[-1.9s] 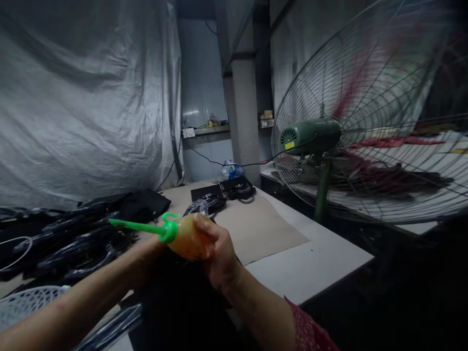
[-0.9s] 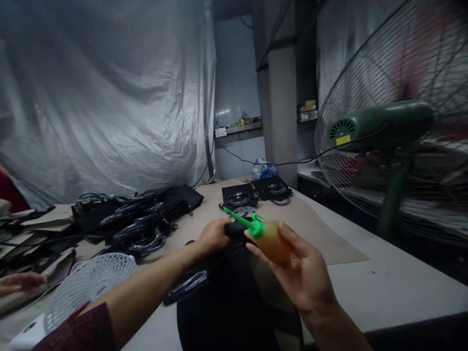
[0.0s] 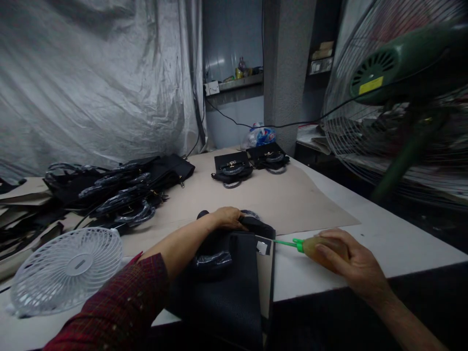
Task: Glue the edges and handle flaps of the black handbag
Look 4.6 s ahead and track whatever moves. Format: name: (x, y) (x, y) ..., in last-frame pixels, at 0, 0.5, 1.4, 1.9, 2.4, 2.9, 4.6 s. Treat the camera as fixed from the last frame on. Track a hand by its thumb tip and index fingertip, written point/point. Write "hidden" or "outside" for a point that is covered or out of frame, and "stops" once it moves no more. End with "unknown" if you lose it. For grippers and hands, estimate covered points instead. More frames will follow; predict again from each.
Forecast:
glue squeeze bottle with green nozzle: (322, 250) (317, 247) (311, 250) (310, 241) (314, 250) (317, 264) (325, 294)
right hand: (317, 244)/(320, 239) (310, 245)/(310, 239) (307, 250)/(303, 242) (306, 242)/(305, 237) (311, 251)/(307, 241) (313, 261)/(308, 253) (326, 302)/(318, 286)

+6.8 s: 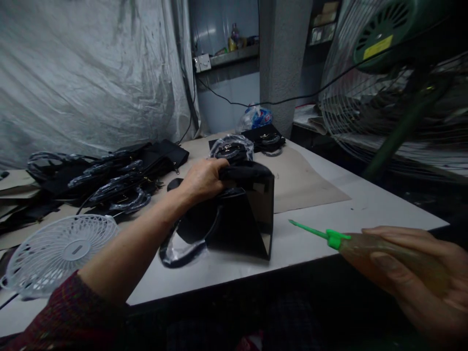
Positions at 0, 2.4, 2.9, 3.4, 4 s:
glue squeeze bottle with green nozzle: (377, 257) hidden hidden (310, 241) (316, 252)
black handbag with plastic-wrapped handles: (228, 210) hidden hidden (228, 232) (230, 235)

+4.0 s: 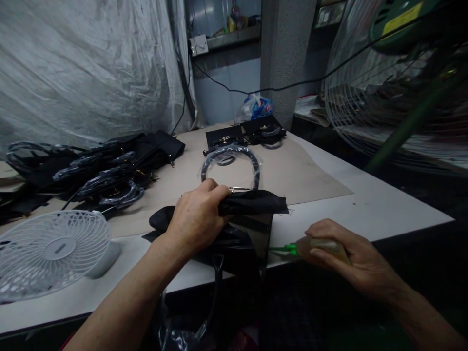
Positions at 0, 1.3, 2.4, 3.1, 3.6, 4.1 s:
glue squeeze bottle with green nozzle: (318, 251) (316, 260) (320, 272) (316, 271) (319, 266) (322, 261)
black handbag with plastic-wrapped handles: (227, 232) (223, 240) (225, 240) (220, 250) (226, 247) (232, 244)
left hand: (221, 208)/(228, 199) (214, 226)/(227, 211) (212, 228)/(228, 213) (210, 234)/(227, 219) unknown
right hand: (312, 246)/(308, 237) (314, 257)/(310, 247) (319, 268)/(313, 257) (316, 266)/(313, 260) unknown

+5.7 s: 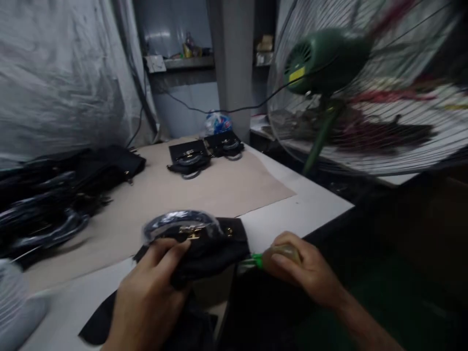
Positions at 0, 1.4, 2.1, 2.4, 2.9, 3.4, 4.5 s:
glue squeeze bottle with green nozzle: (278, 259) (271, 273) (274, 276) (274, 279) (272, 276) (275, 267) (280, 276)
right hand: (271, 254)/(274, 256) (271, 267)/(269, 260) (272, 273)/(272, 268) (274, 275)/(273, 271) (269, 268)/(271, 263) (271, 263)/(273, 254) (276, 266)/(275, 258)

